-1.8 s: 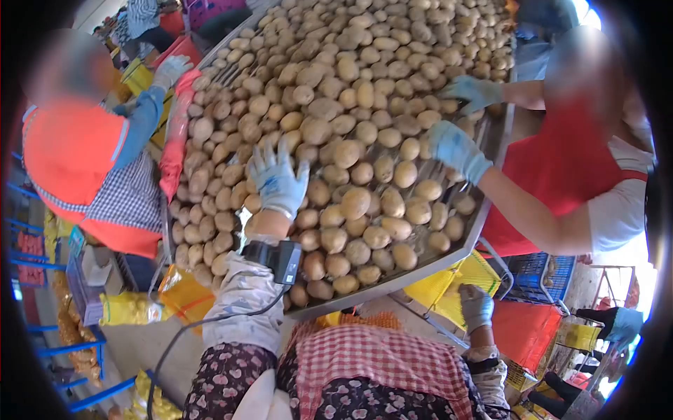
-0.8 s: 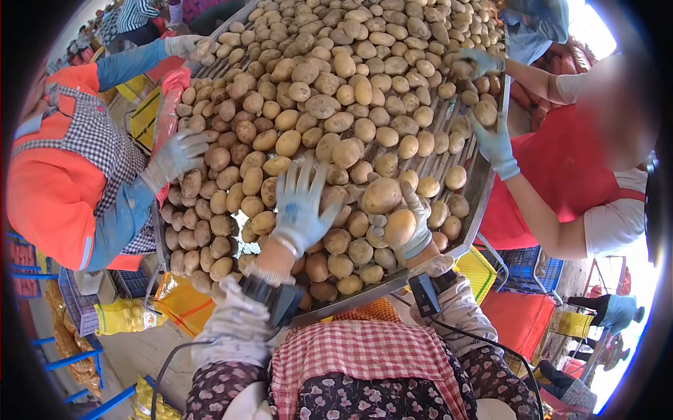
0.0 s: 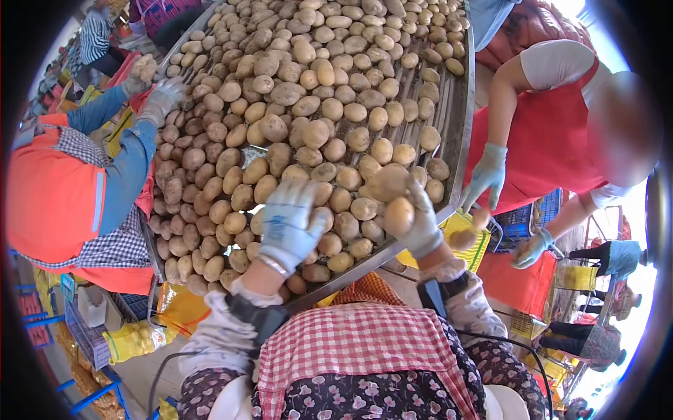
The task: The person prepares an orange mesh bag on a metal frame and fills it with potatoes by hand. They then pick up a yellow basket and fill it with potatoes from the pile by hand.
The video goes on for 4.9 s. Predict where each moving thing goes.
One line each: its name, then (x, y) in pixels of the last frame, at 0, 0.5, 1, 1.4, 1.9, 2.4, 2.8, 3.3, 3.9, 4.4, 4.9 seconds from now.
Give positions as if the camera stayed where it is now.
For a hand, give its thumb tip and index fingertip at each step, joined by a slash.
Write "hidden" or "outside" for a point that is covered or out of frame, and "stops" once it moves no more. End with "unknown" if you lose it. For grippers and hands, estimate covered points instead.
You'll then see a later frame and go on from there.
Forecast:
pair of potatoes: (392, 197) (446, 260) hidden hidden hidden hidden hidden hidden hidden hidden hidden
pair of potatoes: hidden hidden hidden hidden (262, 142) (283, 165) (364, 187) hidden hidden hidden hidden
large oblong potato: hidden hidden hidden hidden (322, 137) (333, 193) (386, 216) hidden hidden hidden hidden
round potato: hidden hidden hidden hidden hidden hidden hidden (234, 163) (203, 337) (219, 286) (388, 224)
round potato: hidden hidden hidden hidden hidden hidden hidden hidden hidden (343, 145) (425, 252)
left hand: (325, 213)/(314, 181) (332, 139)/(323, 123) (265, 139)/(254, 111) (279, 142)/(273, 107) (262, 138)/(247, 123) (287, 172)/(277, 155) (311, 167)/(282, 139) (209, 147)/(237, 145) (190, 338)/(191, 322) (198, 275)/(218, 259) (393, 211)/(401, 187)
right hand: (418, 178)/(390, 177) (458, 242)/(441, 243) (332, 159)/(326, 138) (303, 143)/(294, 120) (338, 115)/(323, 115) (331, 149)/(309, 159) (401, 168)/(370, 166) (484, 239)/(491, 234) (263, 127)/(251, 106) (363, 112)/(327, 122) (455, 218)/(430, 219)

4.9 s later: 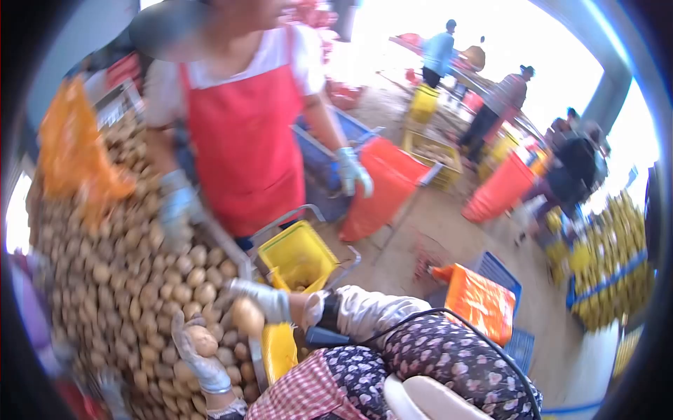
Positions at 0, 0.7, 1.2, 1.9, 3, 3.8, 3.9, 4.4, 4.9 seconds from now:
round potato: (202, 340) (267, 287) (263, 284) (272, 282) hidden hidden hidden hidden hidden
round potato: (247, 316) (273, 313) (267, 310) (276, 309) hidden hidden hidden hidden hidden
smooth oval potato: hidden hidden hidden hidden (176, 370) (162, 360) (161, 368) (193, 335) (258, 280)
oval yellowish potato: hidden hidden hidden hidden (230, 318) (199, 295) (188, 306) (192, 313) (247, 257)
left hand: (189, 335)/(184, 316) (300, 328)/(266, 294) (284, 326)/(253, 310) (285, 330)/(259, 316) (201, 377)/(170, 372) (165, 360)/(162, 356) (147, 373)/(162, 362) (183, 357)/(165, 347) (211, 389)/(182, 387)
right hand: (228, 280)/(223, 300) (273, 280)/(258, 290) (276, 272)/(255, 285) (287, 270)/(263, 282) (313, 233)/(314, 221) (203, 299)/(193, 291) (182, 295)/(181, 307) (188, 296)/(176, 323) (243, 252)/(240, 264)

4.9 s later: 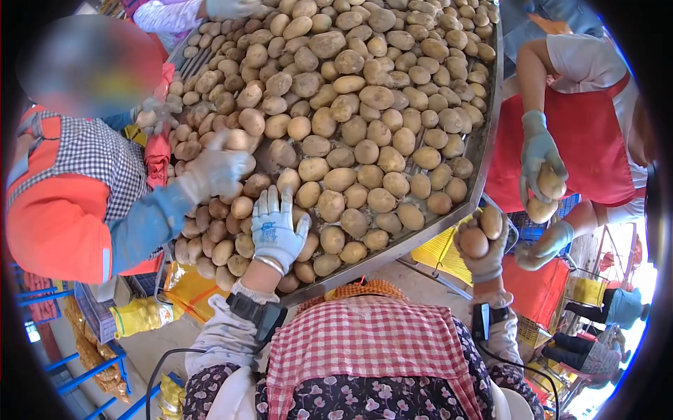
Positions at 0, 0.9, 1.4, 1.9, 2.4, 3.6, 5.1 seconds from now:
left hand: (305, 218)/(286, 184) (356, 152)/(355, 117) (358, 145)/(355, 114) (341, 131)/(336, 97) unknown
right hand: (499, 220)/(479, 214) (398, 207)/(407, 181) (395, 194)/(408, 162) (394, 215)/(409, 191) unknown

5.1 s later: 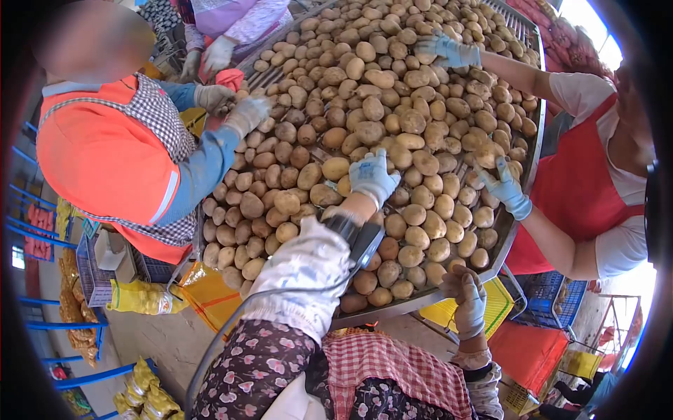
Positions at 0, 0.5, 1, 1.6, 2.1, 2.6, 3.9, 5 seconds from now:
brown potato: (454, 283) (443, 263) (485, 314) hidden hidden hidden hidden hidden
handful of oblong potatoes: hidden hidden hidden hidden (328, 264) (328, 264) (334, 250) (384, 269)
left hand: (402, 175)/(386, 154) (357, 240)/(342, 205) (339, 258)/(325, 220) (270, 266)/(250, 239) (264, 280)/(248, 262) (293, 251)/(280, 235) (265, 246)/(262, 229) (306, 238)/(309, 225)
right hand: (462, 276)/(456, 265) (460, 245)/(443, 245) (497, 311)/(487, 305) (351, 298)/(351, 262) (323, 300)/(313, 272) (341, 270)/(339, 255) (341, 257)/(337, 243) (407, 259)/(380, 252)

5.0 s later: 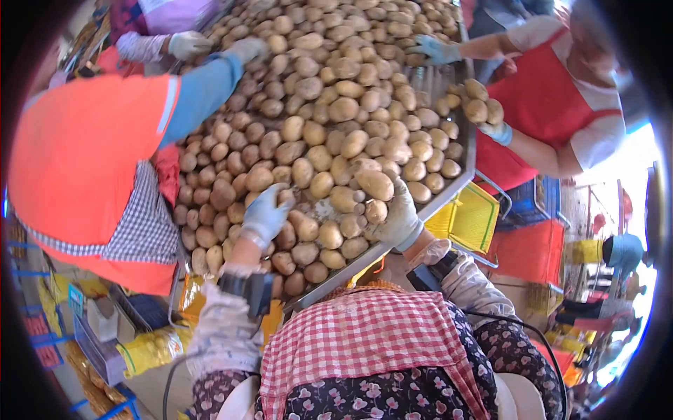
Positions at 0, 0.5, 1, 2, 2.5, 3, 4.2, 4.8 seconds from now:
handful of oblong potatoes: (373, 191) (502, 249) (519, 268) (527, 268) hidden hidden hidden hidden
handful of small potatoes: (285, 196) (413, 234) (465, 240) hidden hidden hidden hidden hidden
left hand: (287, 200)/(284, 189) (407, 206)/(424, 221) (467, 215)/(469, 230) (503, 234)/(503, 229) (465, 223)/(462, 221) (367, 203)/(353, 177) (285, 245)/(272, 223) (283, 219)/(264, 191)
right hand: (390, 175)/(363, 178) (514, 239)/(497, 232) (532, 262)/(524, 264) (536, 270)/(532, 262) (551, 253)/(542, 245) (427, 226)/(435, 187) (338, 230)/(329, 200) (366, 219)/(374, 177)

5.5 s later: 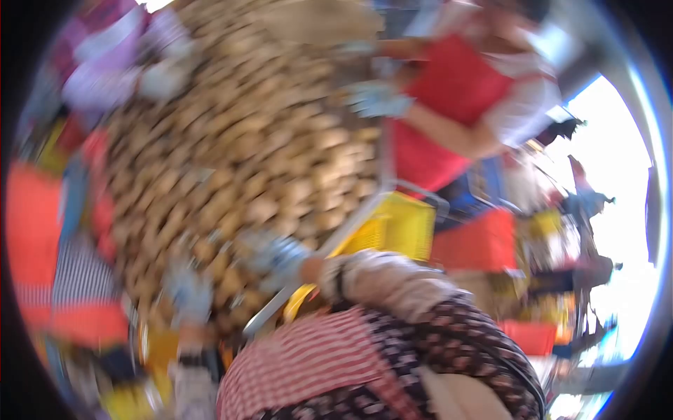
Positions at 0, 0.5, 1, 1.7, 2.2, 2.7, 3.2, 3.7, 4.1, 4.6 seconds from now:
large pale potato: hidden hidden hidden hidden (238, 234) (279, 224) (292, 225) (370, 223) hidden hidden
left hand: (206, 275)/(183, 252) (207, 295)/(177, 272) (222, 304)/(198, 279) (226, 272)/(213, 249) (212, 288)/(201, 274) (256, 253)/(236, 223) (266, 222)/(282, 221) (269, 263)/(254, 235) (303, 221)/(292, 190) (242, 256)/(222, 235)
right hand: (264, 284)/(242, 256) (242, 293)/(222, 275) (263, 263)/(250, 252) (239, 262)/(238, 239) (247, 224)/(230, 227) (296, 212)/(267, 227) (291, 231)/(284, 206) (377, 202)/(363, 203) (385, 212)/(382, 202) (310, 219)/(307, 193)

